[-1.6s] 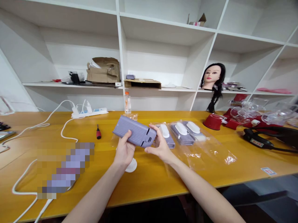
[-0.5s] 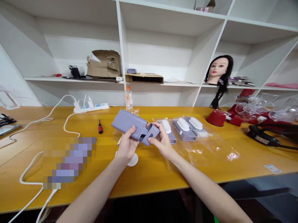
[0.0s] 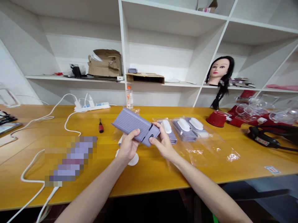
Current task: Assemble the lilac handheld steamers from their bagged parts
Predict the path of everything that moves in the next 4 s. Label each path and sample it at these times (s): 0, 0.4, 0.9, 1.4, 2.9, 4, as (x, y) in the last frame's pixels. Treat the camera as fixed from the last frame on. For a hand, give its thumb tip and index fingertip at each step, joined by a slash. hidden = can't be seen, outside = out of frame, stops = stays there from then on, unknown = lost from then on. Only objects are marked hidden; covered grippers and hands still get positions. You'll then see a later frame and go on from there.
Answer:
left hand: (140, 129)/(136, 124) (140, 128)/(140, 125) (137, 127)/(137, 124) (140, 130)/(139, 127) (139, 127)/(135, 121) (135, 137)/(136, 121)
right hand: (150, 138)/(152, 124) (149, 141)/(154, 123) (145, 149)/(152, 124) (146, 149)/(153, 124) (149, 138)/(151, 126) (139, 153)/(151, 125)

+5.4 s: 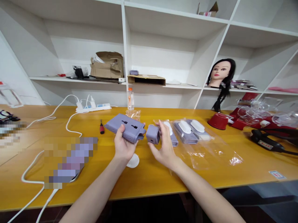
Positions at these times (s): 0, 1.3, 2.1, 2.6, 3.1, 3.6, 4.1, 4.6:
lilac ribbed steamer body: (125, 127) (132, 130) (132, 131) (129, 130) (131, 131) (126, 128) (128, 129) (129, 129)
lilac end cap with metal spring: (153, 134) (149, 145) (148, 147) (149, 140) (148, 138) (151, 134) (150, 138) (151, 139)
left hand: (125, 124)/(131, 119) (129, 125)/(137, 123) (133, 129)/(140, 125) (131, 129)/(136, 123) (133, 129)/(137, 125) (129, 128)/(133, 120) (131, 129)/(134, 120) (131, 131)/(134, 120)
right hand: (151, 142)/(156, 122) (149, 145)/(144, 148) (148, 147)/(143, 151) (155, 141)/(145, 133) (144, 150)/(149, 127) (146, 146)/(155, 121) (143, 149)/(152, 126) (145, 149)/(153, 127)

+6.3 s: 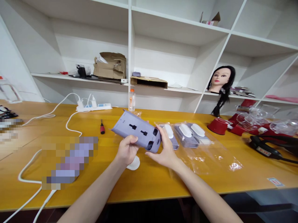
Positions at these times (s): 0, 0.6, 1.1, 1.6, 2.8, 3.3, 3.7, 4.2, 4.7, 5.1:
lilac ribbed steamer body: (133, 129) (107, 121) (107, 122) (123, 126) (133, 137) (134, 137) (134, 137) (133, 139) (135, 137) (135, 136)
lilac end cap with metal spring: (155, 142) (158, 134) (158, 134) (156, 135) (154, 134) (154, 134) (153, 133) (153, 135) (154, 135) (154, 132)
left hand: (137, 137)/(138, 122) (107, 124)/(111, 110) (111, 125)/(112, 110) (125, 125)/(128, 116) (128, 130)/(143, 125) (128, 131)/(142, 124) (128, 130)/(144, 125) (126, 131)/(141, 125) stops
right hand: (147, 151)/(157, 126) (152, 143)/(161, 123) (151, 146)/(161, 124) (150, 147)/(159, 126) (151, 146)/(154, 133) (153, 143)/(151, 136) (151, 143)/(155, 128) (158, 133)/(156, 133) (154, 137)/(154, 127) (149, 143)/(157, 122)

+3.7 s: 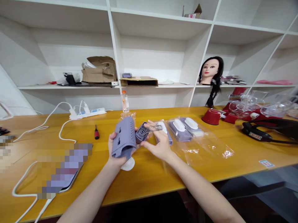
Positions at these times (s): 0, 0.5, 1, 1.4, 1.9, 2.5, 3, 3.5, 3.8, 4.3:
lilac ribbed steamer body: (124, 138) (124, 140) (125, 138) (125, 137) (98, 129) (121, 130) (120, 131) (122, 132) stops
lilac end cap with metal spring: (142, 132) (143, 133) (144, 133) (144, 131) (144, 139) stops
left hand: (117, 132)/(134, 125) (116, 133)/(131, 125) (118, 132)/(132, 124) (117, 131)/(132, 123) (89, 126)/(98, 117) (124, 129)/(122, 120) (120, 127)/(124, 122) (124, 129)/(126, 124) (126, 130)/(126, 123) (126, 132)/(128, 125)
right hand: (141, 141)/(143, 126) (147, 131)/(145, 131) (143, 136)/(142, 126) (141, 142)/(147, 120) (146, 149)/(142, 128) (143, 151)/(143, 125) (142, 152)/(141, 128) (142, 152)/(141, 127) (141, 152)/(142, 126) (140, 150)/(142, 126)

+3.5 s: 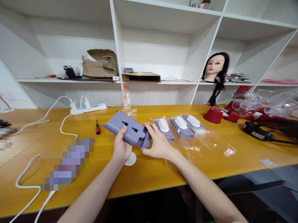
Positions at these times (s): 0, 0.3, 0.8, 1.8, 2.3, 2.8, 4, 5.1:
left hand: (126, 125)/(128, 120) (129, 126)/(128, 119) (129, 128)/(130, 121) (125, 125)/(126, 120) (129, 126)/(126, 121) (129, 126)/(132, 123) (128, 129)/(129, 125) (132, 131)/(131, 123)
right hand: (144, 149)/(143, 123) (143, 149)/(144, 123) (142, 146)/(144, 122) (139, 149)/(142, 135) (139, 149)/(142, 134) (140, 148)/(144, 133) (143, 148)/(149, 127) (143, 149)/(148, 126)

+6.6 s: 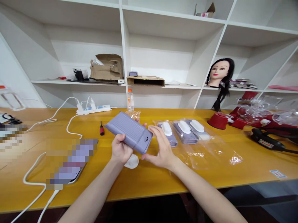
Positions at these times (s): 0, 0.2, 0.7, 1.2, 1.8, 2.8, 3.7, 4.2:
lilac end cap with metal spring: (144, 142) (144, 144) (145, 146) (144, 147) (144, 149) (141, 144) (146, 149) (144, 148)
left hand: (128, 133)/(132, 120) (126, 135)/(131, 120) (126, 136)/(132, 120) (123, 138)/(131, 119) (123, 137)/(130, 120) (122, 126)/(133, 120) (131, 133)/(135, 124) (128, 131)/(135, 122)
right hand: (140, 158)/(149, 128) (138, 162)/(148, 130) (139, 166)/(146, 149) (140, 165)/(147, 151) (140, 164)/(147, 152) (142, 150)/(141, 131) (149, 150)/(144, 138) (147, 151)/(142, 132)

